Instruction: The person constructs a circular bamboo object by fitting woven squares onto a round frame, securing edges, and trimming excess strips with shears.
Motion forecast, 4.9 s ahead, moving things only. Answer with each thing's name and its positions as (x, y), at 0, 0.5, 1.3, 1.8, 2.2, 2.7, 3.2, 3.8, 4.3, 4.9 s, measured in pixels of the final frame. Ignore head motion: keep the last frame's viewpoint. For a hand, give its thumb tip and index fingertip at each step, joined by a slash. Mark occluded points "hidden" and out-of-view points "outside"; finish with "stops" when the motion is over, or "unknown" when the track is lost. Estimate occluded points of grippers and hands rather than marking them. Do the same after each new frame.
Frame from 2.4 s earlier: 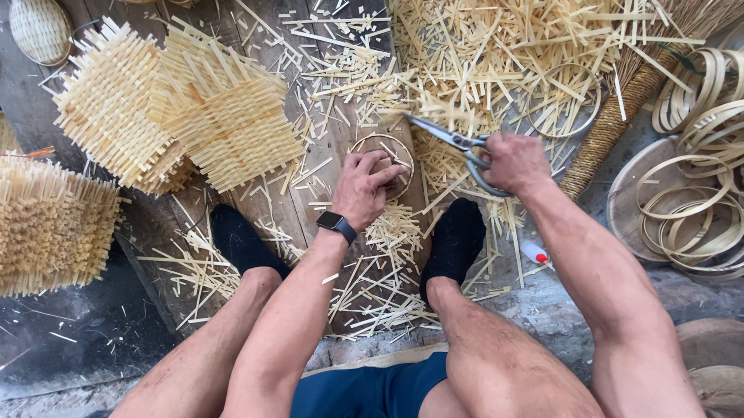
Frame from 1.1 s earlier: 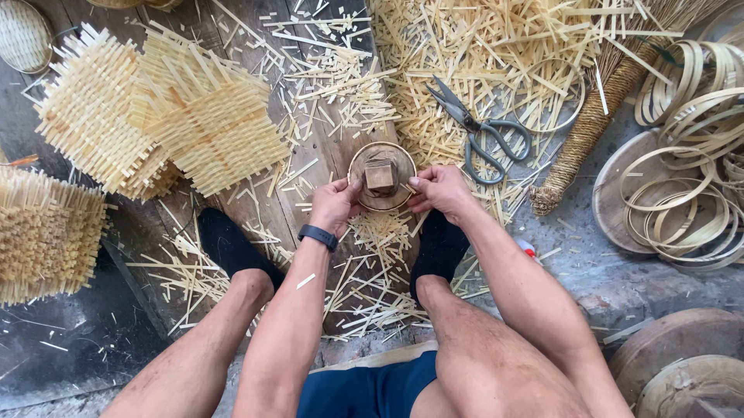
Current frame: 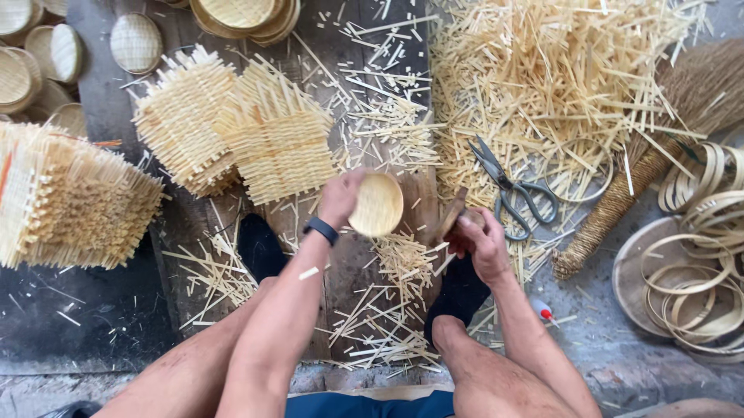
round wooden mold with block handle: (452, 218) (416, 215) (400, 196) hidden hidden hidden hidden hidden hidden hidden
round woven bamboo dish: (375, 204) (300, 52) stops
woven bamboo mat: (277, 137) (277, 137) (256, 129) (398, 196) (402, 197) (401, 192) (411, 202) stops
thin bamboo ring: (579, 172) (579, 172) (579, 172) (579, 172) (579, 172) (579, 172) (579, 172) (475, 261) (467, 298) (441, 219)
left hand: (355, 165)/(357, 174) (400, 207)/(405, 218) (223, 176)/(224, 173) (365, 208)/(360, 208) (374, 207)/(367, 197) (372, 204)/(364, 193) (351, 183)/(337, 170) (444, 212)/(458, 230) (409, 195)/(419, 257) (411, 196)/(405, 212)
right hand: (465, 220)/(460, 214) (448, 212)/(431, 202) (444, 203)/(438, 203) (437, 206)/(445, 197) (431, 208)/(435, 203) (434, 205)/(440, 200) (575, 190)/(576, 187) (480, 259)/(490, 230) (438, 272)/(440, 271) (473, 204)/(468, 232)

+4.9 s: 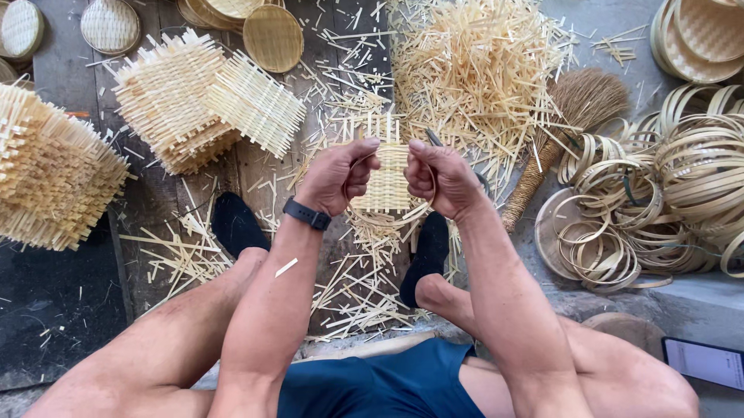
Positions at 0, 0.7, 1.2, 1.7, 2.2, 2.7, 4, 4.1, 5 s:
metal shears: (437, 143) (437, 143) (437, 143) (437, 143) (437, 143) (437, 143) (437, 143) (437, 143) (437, 180)
woven bamboo mat: (384, 174) (384, 174) (384, 174) (384, 174) (384, 174) (367, 148) (367, 162) (370, 150) (365, 136)
thin bamboo ring: (389, 178) (362, 174) (356, 178) (355, 177) (358, 178) (363, 172) (360, 175) (361, 160) hidden
left hand: (369, 143)/(365, 158) (335, 165)/(330, 157) (328, 170)/(324, 166) (329, 170)/(324, 167) (331, 169)/(327, 164) (360, 146)/(359, 137) (360, 155)/(360, 140) (356, 161)/(359, 144) (366, 177)/(373, 146)
right hand: (420, 144)/(418, 168) (392, 167)/(394, 165) (386, 170)/(389, 167) (385, 174)/(389, 170) (384, 174)/(389, 171) (367, 189)/(366, 205) (433, 131)/(437, 149) (468, 132)/(478, 146) (439, 203)/(448, 192)

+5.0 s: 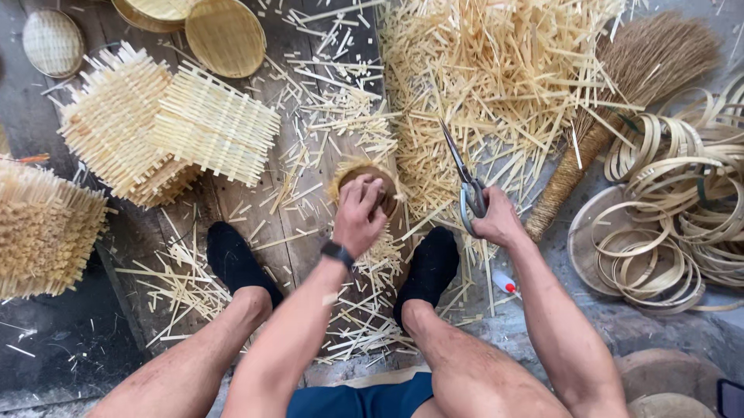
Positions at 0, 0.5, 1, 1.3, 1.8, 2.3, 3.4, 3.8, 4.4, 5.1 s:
metal shears: (470, 188) (431, 190) (437, 188) (433, 186) (431, 183) (434, 185) (440, 187) (444, 189) (430, 185) (443, 183)
round wooden mold with block handle: (367, 192) (378, 185) (382, 186) (378, 189) stops
woven bamboo mat: (360, 181) (374, 177) (378, 174) (377, 178) (380, 183) (378, 184) (381, 188) stops
left hand: (376, 208)/(379, 177) (377, 207)/(379, 175) (394, 204)/(389, 178) (387, 203)/(391, 180) (380, 209)/(379, 182) (389, 205)/(384, 184) (390, 207)/(377, 184) (385, 207)/(384, 183) (381, 210)/(389, 176) (379, 214)/(398, 192)
right hand: (471, 218)/(484, 202) (440, 211)/(462, 195) (457, 194)/(471, 188) (448, 199)/(469, 187) (449, 195)/(466, 188) (455, 193)/(465, 186) (457, 196)/(471, 187) (458, 198)/(475, 186) (459, 200)/(469, 189) (453, 200)/(476, 188)

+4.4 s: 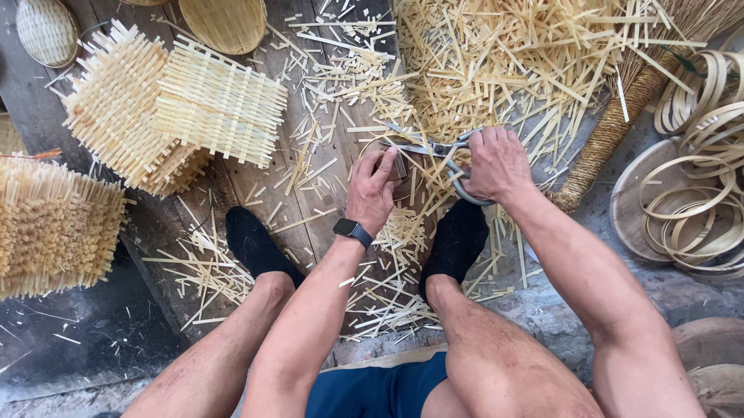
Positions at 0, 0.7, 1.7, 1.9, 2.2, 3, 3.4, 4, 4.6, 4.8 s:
metal shears: (444, 151) (459, 147) (512, 117) stops
round wooden mold with block handle: (386, 168) (387, 167) (410, 184) (411, 182) (405, 176) (411, 187) (410, 199) (407, 198) (376, 177) (382, 178)
woven bamboo mat: (385, 165) (389, 164) (420, 176) (423, 174) (418, 179) (401, 197) (366, 206) (161, 42) stops
thin bamboo ring: (385, 166) (389, 165) (420, 176) (423, 174) (418, 179) (401, 197) (366, 206) (161, 42) stops
left hand: (390, 184)/(395, 147) (388, 189)/(406, 163) (396, 162)/(389, 154) (396, 158)/(387, 152) (380, 159)/(384, 160) (391, 189)/(390, 175) (370, 160)/(373, 159) (338, 165)/(348, 173) (218, 138)/(206, 151) (226, 159)/(227, 162)
right hand: (476, 165)/(487, 153) (469, 167)/(496, 151) (431, 165)/(432, 166) (430, 161)/(432, 163) (432, 176)/(431, 179) (401, 197)/(423, 188) (411, 197)/(417, 192) (423, 191)/(414, 189) (401, 190)/(397, 189) (417, 181)/(414, 177)

